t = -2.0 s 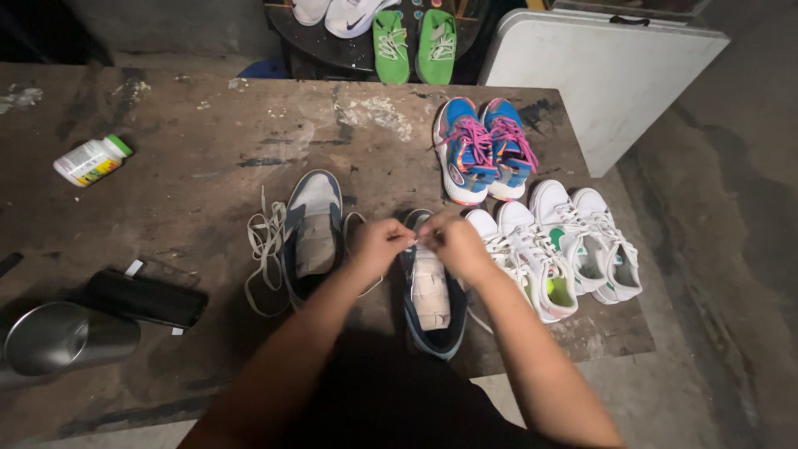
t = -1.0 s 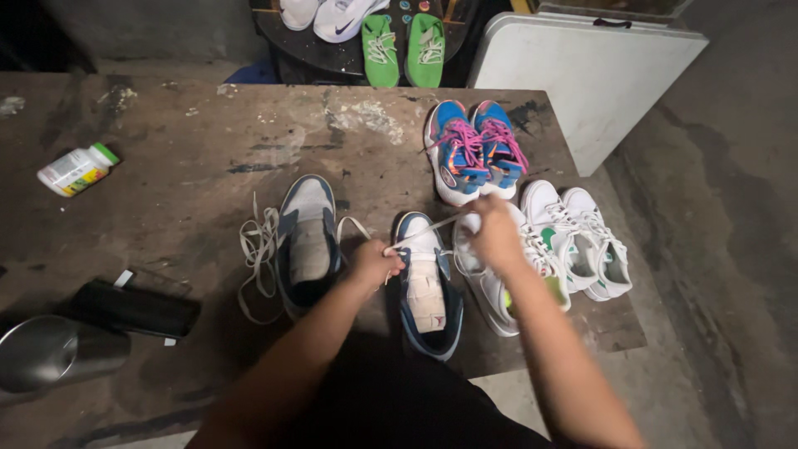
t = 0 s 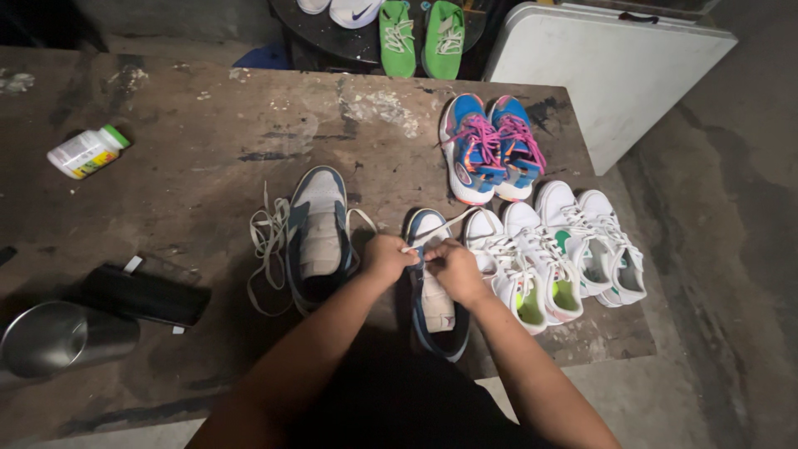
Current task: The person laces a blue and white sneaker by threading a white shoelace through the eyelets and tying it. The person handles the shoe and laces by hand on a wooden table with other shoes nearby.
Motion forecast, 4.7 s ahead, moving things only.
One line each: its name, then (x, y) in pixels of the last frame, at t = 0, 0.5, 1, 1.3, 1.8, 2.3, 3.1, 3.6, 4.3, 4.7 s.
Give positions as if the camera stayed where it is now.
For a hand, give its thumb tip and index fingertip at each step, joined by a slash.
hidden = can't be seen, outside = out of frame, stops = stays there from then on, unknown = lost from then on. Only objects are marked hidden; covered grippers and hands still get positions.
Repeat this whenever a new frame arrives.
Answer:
white shoelace: (420, 243) (420, 246) (422, 242) (420, 242) (461, 274) (521, 276) (437, 269) (443, 289) (441, 277) (435, 263)
left hand: (417, 260)/(410, 256) (409, 254)/(403, 242) (412, 254)/(406, 243) (418, 271)/(411, 247) (421, 270)/(411, 251) (429, 274)/(440, 254) (426, 278)/(417, 272) (427, 266)/(419, 268) (424, 262)/(416, 255) (424, 259)/(419, 257)
right hand: (430, 267)/(429, 257) (427, 268)/(427, 256) (424, 265)/(423, 253) (425, 266)/(422, 252) (607, 320)/(606, 319) outside (447, 277)/(445, 268) (481, 340)/(478, 342) (480, 350)/(463, 343) (456, 255)/(456, 245)

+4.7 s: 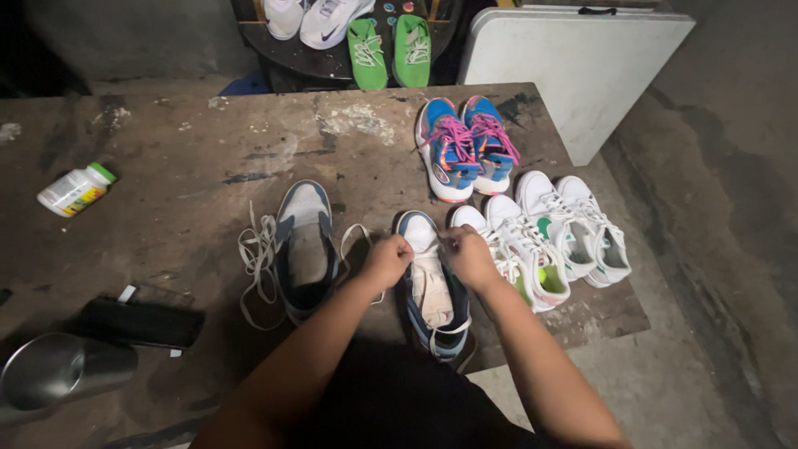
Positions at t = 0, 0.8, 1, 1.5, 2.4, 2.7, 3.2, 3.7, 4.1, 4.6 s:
right hand: (443, 248)/(442, 238) (440, 254)/(436, 247) (437, 252)/(434, 247) (421, 263)/(423, 259) (472, 245)/(468, 238) (444, 254)/(440, 246) (430, 251)/(427, 247) (425, 253)/(430, 247) (422, 267)/(419, 259) (426, 269)/(419, 260)

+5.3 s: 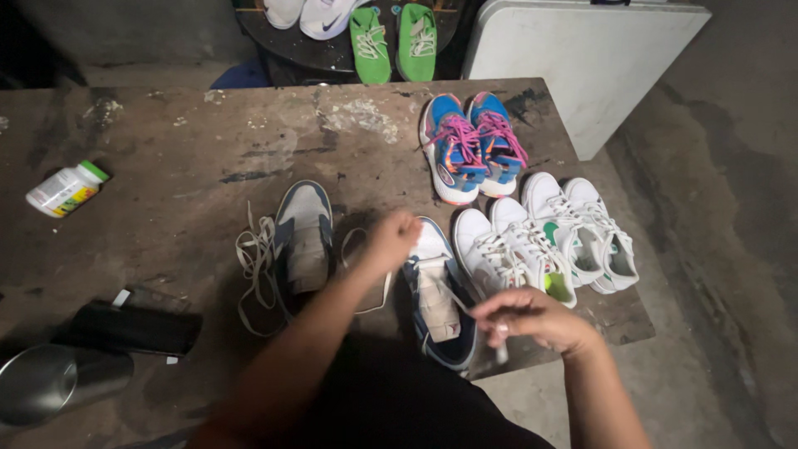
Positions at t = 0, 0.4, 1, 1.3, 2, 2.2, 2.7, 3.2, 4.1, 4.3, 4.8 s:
white shoelace: (436, 277) (448, 262) (448, 242) (475, 251) (453, 250) (454, 255) (451, 256) (447, 261) (446, 262) (439, 265) (364, 267)
left hand: (418, 226)/(412, 236) (469, 240)/(481, 239) (431, 224)/(430, 223) (469, 270)/(473, 264) (451, 273)/(445, 265) (449, 273)/(444, 264) (450, 270)/(447, 261) (441, 269)/(441, 262) (434, 260)/(433, 261) (424, 261)/(425, 261) (222, 281)/(227, 278)
right hand: (503, 326)/(483, 311) (471, 253)/(462, 229) (547, 209)/(547, 208) (517, 231)/(521, 230) (475, 255)/(468, 252) (474, 254)/(469, 246) (466, 262)/(462, 257) (452, 262)/(458, 275) (448, 278)/(444, 272) (450, 281)/(451, 263) (454, 271)/(455, 258)

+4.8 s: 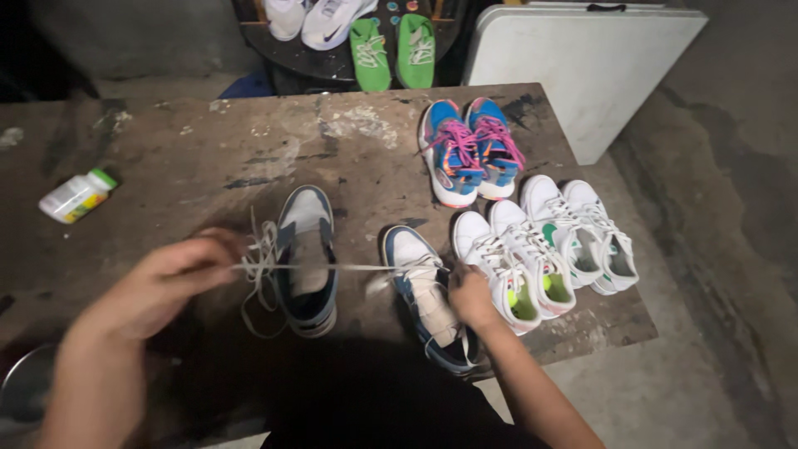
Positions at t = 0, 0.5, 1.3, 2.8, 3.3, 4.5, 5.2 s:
white shoelace: (362, 267) (397, 266) (437, 268) (440, 264) (445, 274) (424, 276) (416, 275)
left hand: (224, 281)/(229, 278) (370, 263)/(371, 257) (418, 269)/(422, 273) (425, 268)/(428, 259) (445, 287)/(434, 279) (412, 279)/(408, 274) (402, 277)/(399, 270)
right hand: (454, 273)/(455, 261) (434, 265)/(434, 256) (454, 284)/(465, 270) (465, 268)/(463, 264) (455, 290)/(465, 279) (438, 271)/(436, 265) (430, 278)/(429, 270)

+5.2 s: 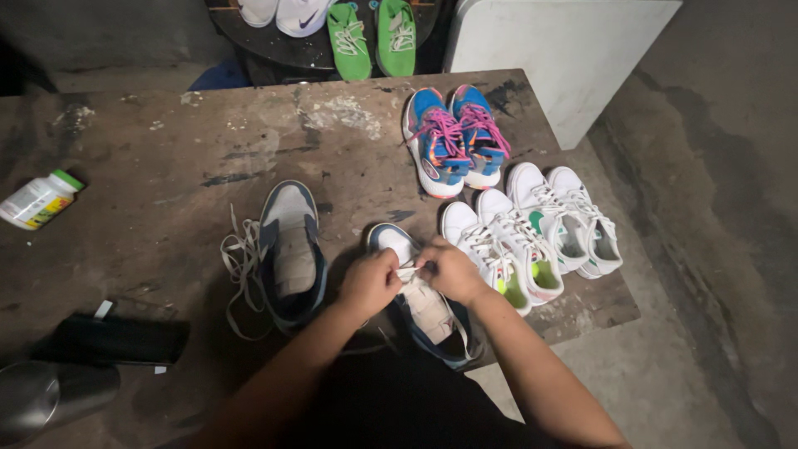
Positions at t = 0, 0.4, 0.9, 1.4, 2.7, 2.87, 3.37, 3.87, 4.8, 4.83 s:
white shoelace: (408, 272) (411, 274) (413, 273) (413, 277) (423, 254) (427, 254) (428, 256) (439, 217) (472, 259) (473, 259)
left hand: (394, 274)/(391, 268) (400, 277)/(403, 269) (400, 276)/(398, 273) (402, 291)/(391, 298) (359, 185)/(365, 190) (323, 168)/(331, 174) (401, 236)/(397, 207) (394, 229)/(395, 237) (467, 283)/(446, 274) (463, 282)/(444, 273)
right hand: (423, 274)/(421, 267) (431, 284)/(424, 274) (432, 279)/(432, 263) (433, 280)/(440, 270) (491, 305)/(487, 300) (533, 260)/(522, 269) (488, 215)/(472, 201) (527, 205)/(518, 197) outside (795, 242)/outside

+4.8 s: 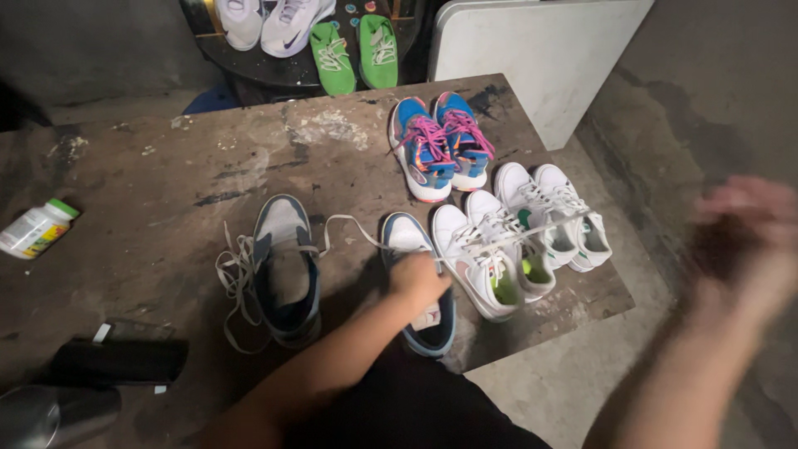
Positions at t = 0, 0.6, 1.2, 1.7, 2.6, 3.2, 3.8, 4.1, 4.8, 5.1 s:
blue and white sneaker: (418, 286) (409, 286) (410, 286) (411, 286) (411, 287) (390, 290) (410, 273) (408, 271) (406, 267) (409, 261)
white shoelace: (455, 253) (422, 251) (424, 248) (420, 250) (423, 251) (401, 262) (385, 239) (399, 238) (408, 260) (358, 258)
left hand: (449, 278)/(430, 271) (422, 281)/(407, 250) (429, 279)/(412, 253) (415, 272)/(418, 262) (418, 264)/(419, 255) (403, 283)/(400, 283) (346, 238)/(343, 223) (416, 249)/(416, 248) (394, 313)/(394, 316) (239, 309)/(260, 307)
right hand: (749, 212)/(756, 190) (440, 243)/(439, 252) (427, 257)/(431, 251) (424, 256)/(432, 249) (422, 272)/(438, 246) (413, 279)/(418, 272) (427, 260)/(437, 257) (430, 278)/(439, 269) (445, 266)/(453, 259) (444, 259)/(452, 255)

